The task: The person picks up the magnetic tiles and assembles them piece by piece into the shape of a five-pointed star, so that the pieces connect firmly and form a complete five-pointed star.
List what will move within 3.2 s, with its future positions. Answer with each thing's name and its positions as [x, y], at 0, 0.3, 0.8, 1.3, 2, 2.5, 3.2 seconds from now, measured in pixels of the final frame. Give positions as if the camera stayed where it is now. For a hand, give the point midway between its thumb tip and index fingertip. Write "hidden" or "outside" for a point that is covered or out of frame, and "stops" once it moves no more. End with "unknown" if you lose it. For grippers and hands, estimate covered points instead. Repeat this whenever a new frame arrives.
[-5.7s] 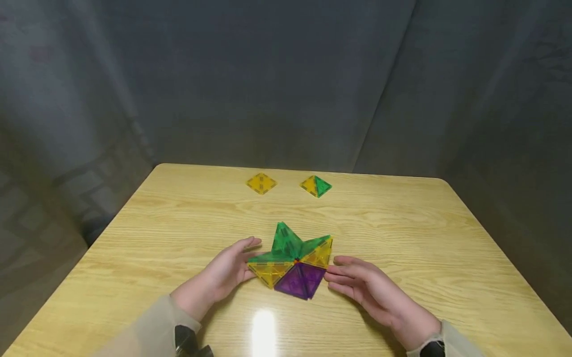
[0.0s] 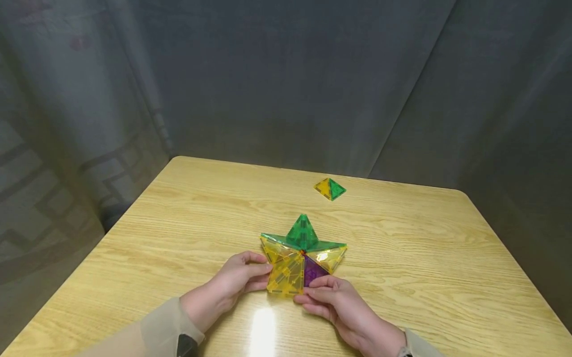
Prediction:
yellow magnetic tile pair: [285, 272] [287, 271] [283, 265] [280, 261] [279, 251] stops
left hand: [273, 268] [273, 268] [269, 257] [266, 249] [269, 237] [270, 241] unknown
right hand: [311, 291] [314, 291] [347, 271] [339, 273] [337, 290] [344, 279] unknown

